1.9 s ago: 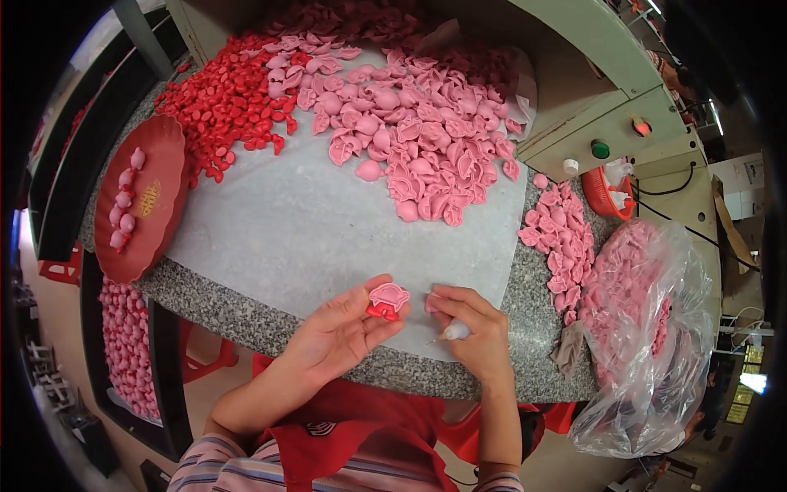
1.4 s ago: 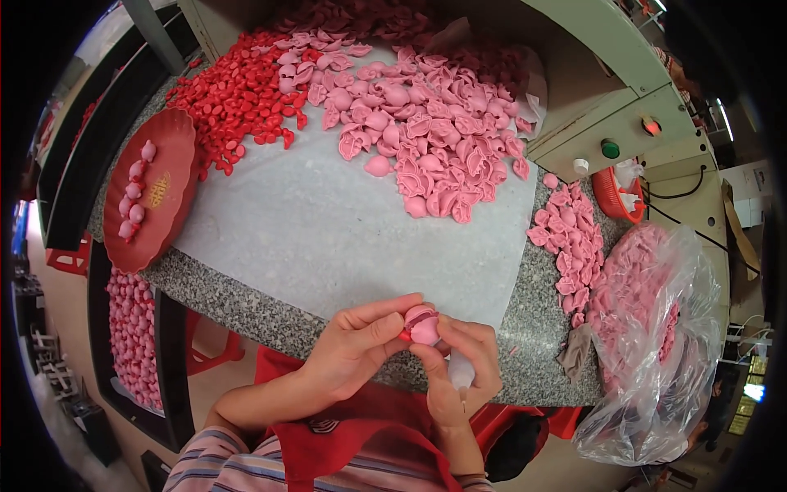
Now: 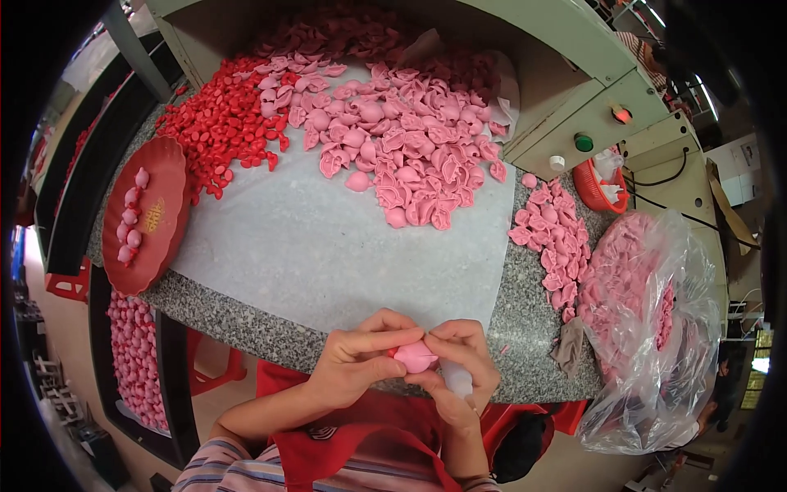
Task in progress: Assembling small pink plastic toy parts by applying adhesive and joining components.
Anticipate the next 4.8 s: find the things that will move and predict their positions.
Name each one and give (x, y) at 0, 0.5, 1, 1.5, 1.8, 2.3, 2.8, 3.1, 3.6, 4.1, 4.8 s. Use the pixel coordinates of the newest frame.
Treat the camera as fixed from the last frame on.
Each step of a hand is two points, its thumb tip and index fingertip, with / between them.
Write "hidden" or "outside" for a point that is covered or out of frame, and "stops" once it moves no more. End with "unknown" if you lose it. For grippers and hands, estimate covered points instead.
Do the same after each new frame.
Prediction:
pink toy body with red feet: (412, 355) (407, 351) (396, 330) (389, 331) (389, 323) (388, 340) (389, 339) (388, 341) (389, 340) (391, 357) (392, 333)
small white glue bottle: (457, 378) (453, 366) (442, 358) (438, 357) (431, 359) (435, 364) (434, 365) (432, 369) (428, 374) (437, 355) (459, 345)
pink plastic half shell: (418, 358) (408, 353) (391, 331) (382, 330) (381, 323) (378, 336) (379, 335) (378, 336) (380, 334) (384, 351) (386, 340)
left hand: (400, 368)/(415, 329) (399, 369)/(407, 327) (388, 339)/(402, 303) (388, 349)/(400, 315) (373, 331)/(398, 307) (378, 355)/(399, 324) (387, 353)/(401, 332) (385, 355)/(399, 335) (383, 350)/(404, 329) (374, 365)/(404, 344) (375, 320)/(418, 333)
right hand: (407, 369)/(428, 344) (404, 371)/(421, 335) (397, 345)/(416, 323) (391, 349)/(406, 328) (383, 349)/(404, 329) (386, 354)/(407, 336) (388, 356)/(404, 338) (389, 357)/(404, 340) (388, 358)/(404, 341) (406, 361)/(389, 330) (438, 334)/(440, 311)

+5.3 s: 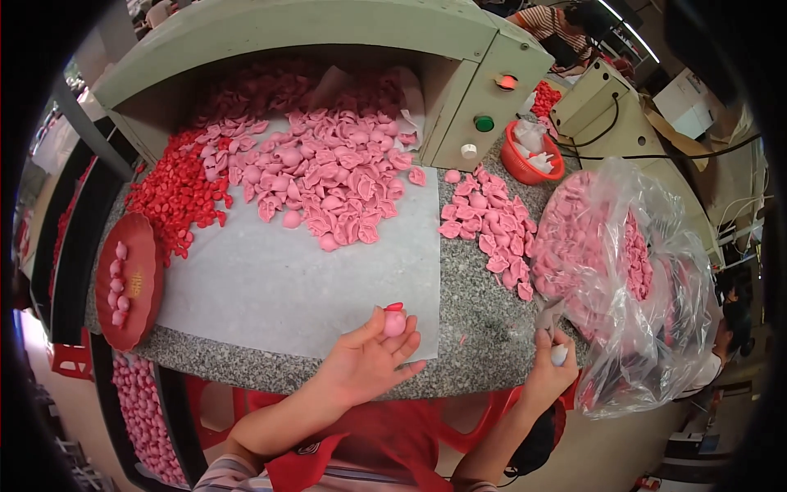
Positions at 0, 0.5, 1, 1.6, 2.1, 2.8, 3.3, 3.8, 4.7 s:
pink toy body with red feet: (393, 320) (390, 347) (364, 326) (372, 356) (360, 359) (362, 348) (359, 356) (368, 344) (101, 310)
small white glue bottle: (558, 355) (451, 350) (441, 360) (402, 369) (380, 374) (394, 365) (397, 367) (447, 339) (529, 314)
grey-brown rag: (548, 322) (404, 320) (409, 321) (433, 293) (433, 293) (433, 293) (433, 293) (405, 315) (493, 296)
pink plastic half shell: (393, 325) (389, 352) (363, 331) (364, 356) (351, 356) (366, 355) (363, 361) (370, 348) (101, 309)
left hand: (373, 307)/(398, 313) (368, 344)/(394, 345) (335, 318)/(373, 314) (357, 376)/(365, 338) (342, 371)/(353, 339) (351, 366)/(357, 333) (339, 364)/(356, 340) (344, 345)/(368, 332) (164, 302)/(145, 283)
right hand: (538, 335)/(545, 332) (416, 345)/(424, 333) (415, 348)/(419, 338) (367, 374)/(374, 345) (348, 369)/(358, 351) (357, 365)/(367, 348) (360, 367)/(367, 353) (404, 339)/(414, 325) (508, 296)/(525, 290)

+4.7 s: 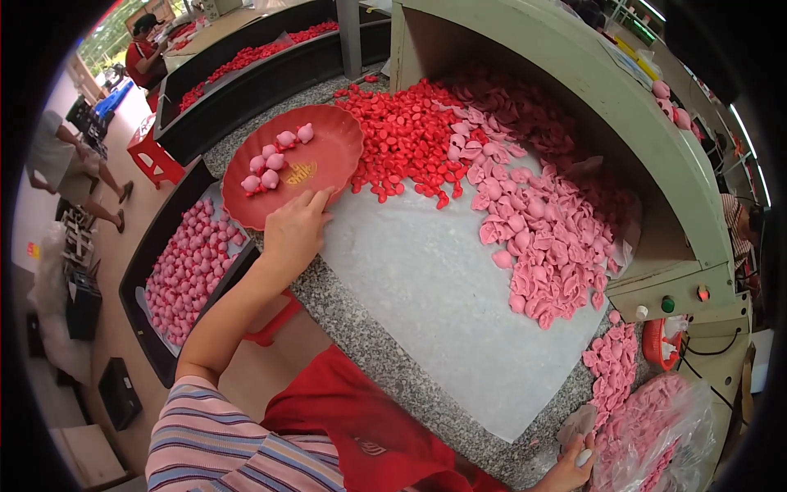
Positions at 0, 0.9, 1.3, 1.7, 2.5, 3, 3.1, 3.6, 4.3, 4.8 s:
small white glue bottle: (583, 458) (541, 435) (508, 303) (526, 325) (562, 394) (573, 395) stops
red plastic toy feet: hidden hidden (457, 205) (499, 299) (506, 351) (497, 352) (497, 352) (500, 357) (491, 359) (493, 367)
pink plastic half shell: hidden hidden hidden hidden (478, 233) (475, 232) (475, 238) (485, 338) (480, 349) (477, 363)
left hand: (328, 217)/(325, 186) (466, 197)/(478, 174) (456, 209)/(465, 197) (492, 255)/(495, 244) (500, 352)/(510, 345) (473, 239)/(481, 221) (478, 250)/(485, 232) (470, 349)/(491, 322) (471, 359)/(484, 340) (478, 357)/(474, 354)
right hand: (583, 436)/(594, 439) (526, 414)/(532, 409) (488, 284)/(493, 273) (502, 305)/(509, 292) (545, 376)/(564, 367) (511, 380)/(533, 370) (505, 363)/(521, 354) (491, 359)/(506, 332) (471, 378)/(495, 360) (467, 366)/(488, 364)

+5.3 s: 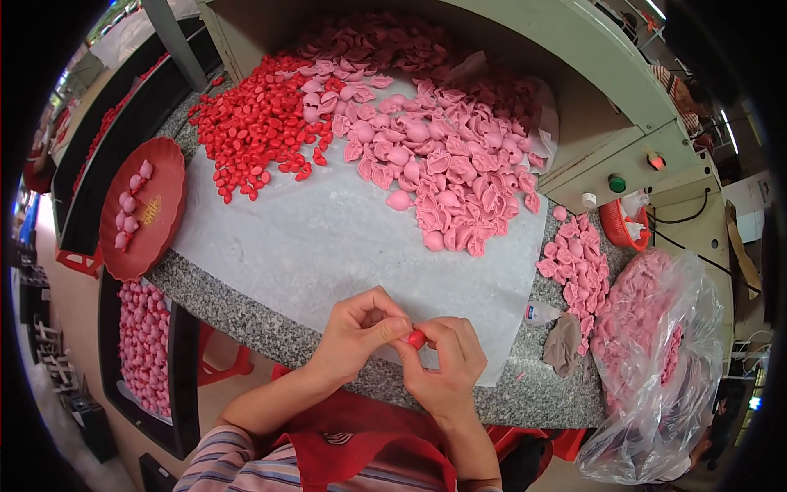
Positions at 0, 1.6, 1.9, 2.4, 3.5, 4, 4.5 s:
red plastic toy feet: (417, 338) (413, 315) (434, 298) (400, 313) (400, 313) hidden hidden
pink plastic half shell: (405, 335) (398, 312) (418, 292) hidden (414, 302) stops
red plastic toy feet: (320, 156) (320, 156) (320, 156) (320, 156) (449, 288) (440, 302) (421, 310)
pink plastic half shell: hidden hidden hidden hidden (402, 236) (408, 294) (404, 308)
left hand: (401, 319)/(399, 318) (392, 312)/(393, 305) (396, 312)/(392, 296) unknown
right hand: (401, 331)/(418, 326) (396, 322)/(415, 310) (420, 305)/(435, 291) (319, 184)/(322, 164) (445, 297)/(445, 271) (439, 309)/(448, 287) (422, 319)/(427, 295)

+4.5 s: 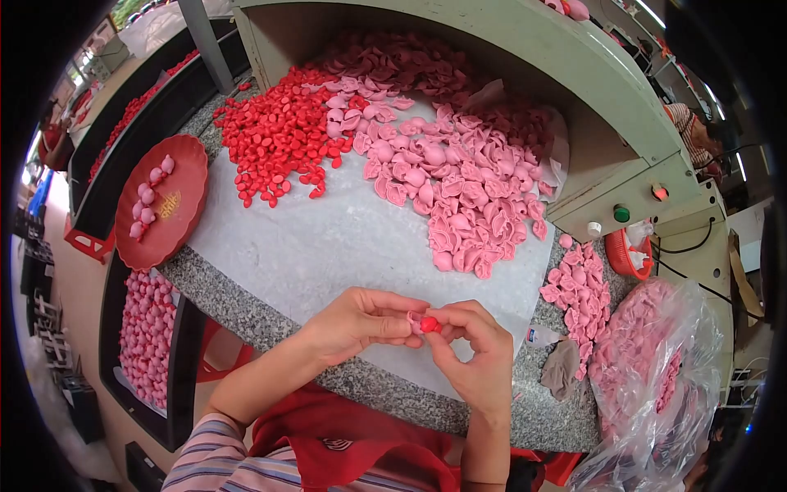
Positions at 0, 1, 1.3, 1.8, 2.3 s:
red plastic toy feet: (429, 325) (423, 339) (426, 328) (418, 327) (388, 321)
pink plastic half shell: (413, 322) (410, 331) (413, 325) (405, 320) (375, 313)
left hand: (408, 313)/(423, 307) (407, 329)/(412, 322) (407, 325)/(410, 319) (402, 325)/(404, 315) (370, 314)/(371, 305)
right hand: (430, 333)/(436, 311) (407, 344)/(427, 330) (408, 333)/(429, 323) (406, 326)/(422, 323) (375, 317)/(390, 313)

